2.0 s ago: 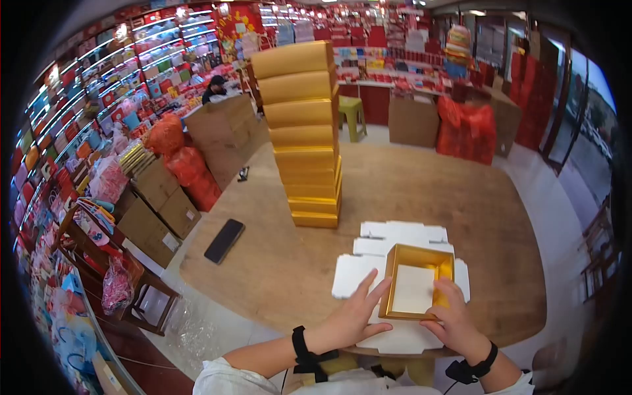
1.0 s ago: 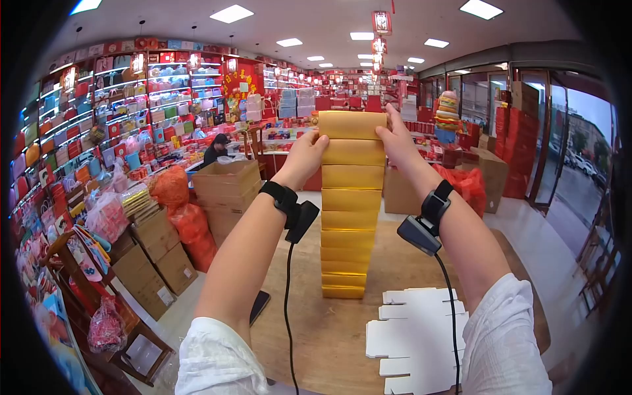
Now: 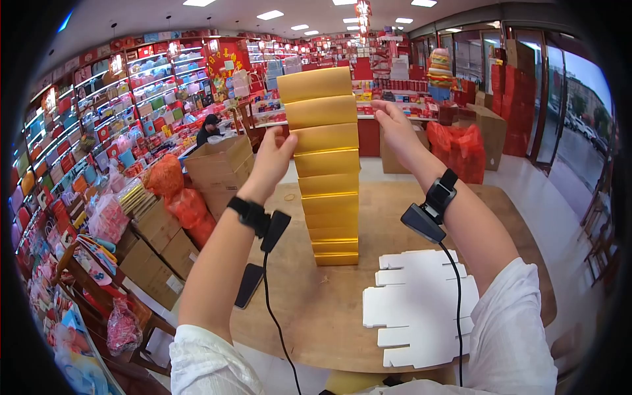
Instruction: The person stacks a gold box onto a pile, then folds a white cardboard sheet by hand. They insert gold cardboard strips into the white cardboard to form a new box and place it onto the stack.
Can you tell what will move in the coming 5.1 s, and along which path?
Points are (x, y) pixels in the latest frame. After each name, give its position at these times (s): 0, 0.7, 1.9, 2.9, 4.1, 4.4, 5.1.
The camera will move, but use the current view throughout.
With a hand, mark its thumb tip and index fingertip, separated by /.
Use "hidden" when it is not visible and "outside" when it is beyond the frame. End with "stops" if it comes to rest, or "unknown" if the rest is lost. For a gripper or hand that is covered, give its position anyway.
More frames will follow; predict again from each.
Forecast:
gold cardboard box: (315, 84) (315, 84) (311, 81) hidden (268, 93) stops
stack of gold boxes: (329, 180) (329, 180) (324, 187) (285, 169) stops
white and gold cardboard box blank: (422, 306) (422, 306) (422, 306) (422, 306) (422, 306) (422, 306) (449, 309)
left hand: (294, 134)/(283, 129) (303, 323)/(293, 289) (321, 262)/(305, 245) (289, 218)/(284, 212) (273, 317)/(278, 304) outside (420, 376)/(419, 359)
right hand: (375, 110)/(370, 103) (367, 200)/(360, 190) (354, 255)/(362, 242) (304, 225)/(314, 210) (468, 269)/(464, 265) (495, 328)/(491, 321) (454, 358)/(455, 340)

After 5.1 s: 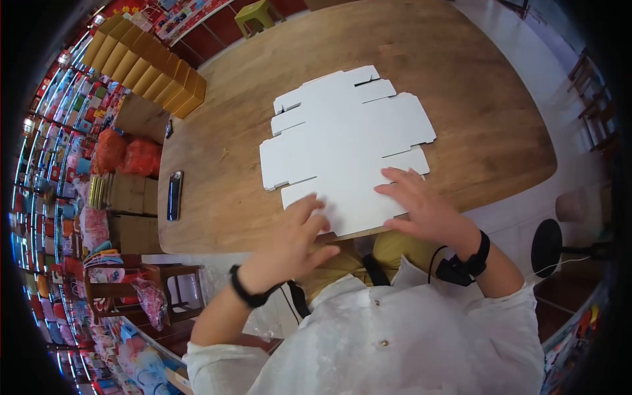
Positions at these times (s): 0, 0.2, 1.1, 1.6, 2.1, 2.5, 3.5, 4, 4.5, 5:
white and gold cardboard box blank: (346, 146) (347, 146) (345, 135) (344, 132) (342, 134) (340, 120) (345, 151) (332, 142) (333, 137) (333, 137)
left hand: (333, 254)/(323, 228) (346, 233)/(336, 201) (331, 169)/(321, 169) (334, 176)/(328, 159) (333, 196)/(338, 182) (334, 164)/(331, 157) (287, 96)/(302, 59) (328, 205)/(336, 189) (318, 167)/(314, 170) (318, 193)/(318, 185)
right hand: (388, 222)/(383, 192) (382, 229)/(373, 188) (369, 163)/(379, 158) (370, 168)/(379, 154) (375, 179)/(374, 175) (365, 154)/(363, 148) (413, 163)/(405, 154) (368, 201)/(329, 162) (355, 160)/(364, 156) (365, 177)/(360, 168)

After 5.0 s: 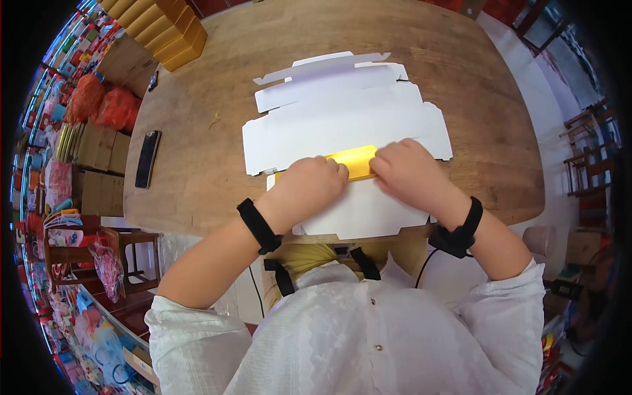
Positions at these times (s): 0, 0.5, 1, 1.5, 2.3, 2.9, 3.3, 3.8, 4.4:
white and gold cardboard box blank: (344, 126) (348, 131) (347, 131) (347, 119) (364, 161) (357, 160) (356, 162) (361, 162) (362, 169)
left hand: (324, 188)/(327, 179) (320, 203)/(325, 188) (319, 203)/(329, 184) (327, 160)/(325, 144) (278, 162)/(302, 130) (309, 211)/(326, 177) (345, 195)/(339, 192) (329, 202)/(338, 191) (346, 207)/(346, 201)
right hand: (381, 182)/(380, 172) (382, 191)/(387, 194) (381, 188)/(383, 186) (371, 160)/(367, 146) (435, 199)/(448, 159) (421, 192)/(411, 168) (392, 187)/(392, 187) (392, 191)/(389, 193) (395, 216)/(395, 206)

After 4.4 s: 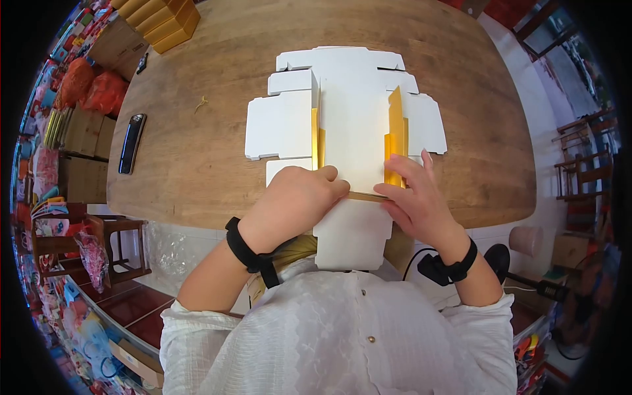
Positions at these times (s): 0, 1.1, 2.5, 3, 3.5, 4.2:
white and gold cardboard box blank: (354, 158) (358, 151) (379, 139) (370, 153) (378, 161) (369, 163)
left hand: (335, 198)/(335, 191) (329, 186)/(324, 144) (308, 157)/(334, 137) (330, 169)/(340, 161) (342, 179)/(336, 178) (342, 194)/(342, 179)
right hand: (385, 209)/(387, 198) (386, 196)/(400, 148) (377, 207)/(370, 181) (413, 181)/(407, 168) (402, 184)/(404, 184) (397, 195)/(404, 189)

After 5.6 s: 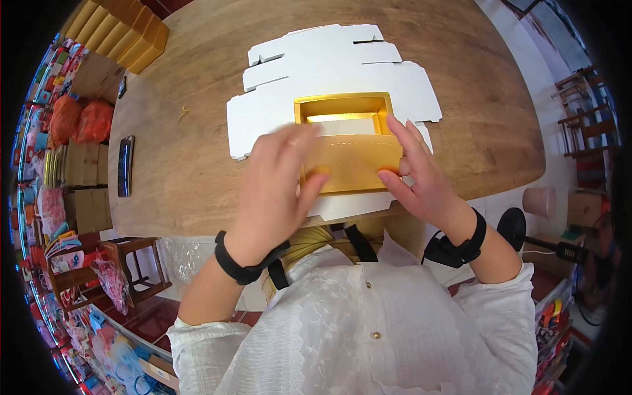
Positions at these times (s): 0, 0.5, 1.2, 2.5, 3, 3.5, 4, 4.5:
white and gold cardboard box blank: (346, 140) (346, 138) (345, 137) (191, 65) stops
white and gold cardboard box blank: (321, 79) (321, 79) (321, 79) (321, 79) (346, 106) (341, 98) (341, 95) (336, 92)
left hand: (318, 166)/(317, 126) (334, 192)/(333, 170) (342, 199)/(320, 187) (281, 173)/(280, 143) (338, 212)/(331, 189) (321, 143)/(309, 138) (337, 159)/(335, 137) (316, 175)/(327, 153)
right hand: (386, 173)/(383, 121) (375, 193)/(383, 173) (368, 193)/(378, 183) (332, 100)/(316, 76) (396, 204)/(385, 167) (379, 145)/(387, 135) (373, 147)/(384, 138) (386, 162)/(392, 166)

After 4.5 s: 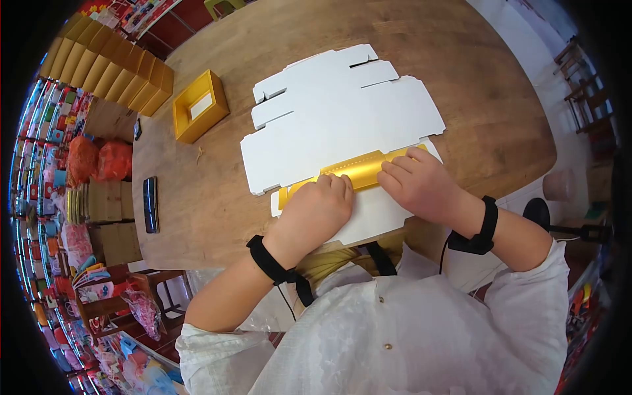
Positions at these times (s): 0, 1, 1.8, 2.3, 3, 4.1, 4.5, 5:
white and gold cardboard box blank: (338, 123) (374, 106) (343, 100) (306, 153) (335, 133) (336, 135) (334, 133) (330, 115)
left hand: (331, 204)/(338, 182) (286, 153)/(298, 139) (193, 53)/(232, 20) (332, 235)/(338, 200) (323, 181)/(315, 181) (323, 216)/(330, 195) (325, 216)/(330, 192) (320, 157)/(321, 144)
right hand: (394, 183)/(400, 187) (404, 192)/(392, 177) (460, 107)/(434, 103) (386, 239)/(372, 227) (375, 185)/(389, 175) (384, 204)/(387, 206) (382, 199)/(384, 197) (362, 145)/(343, 123)

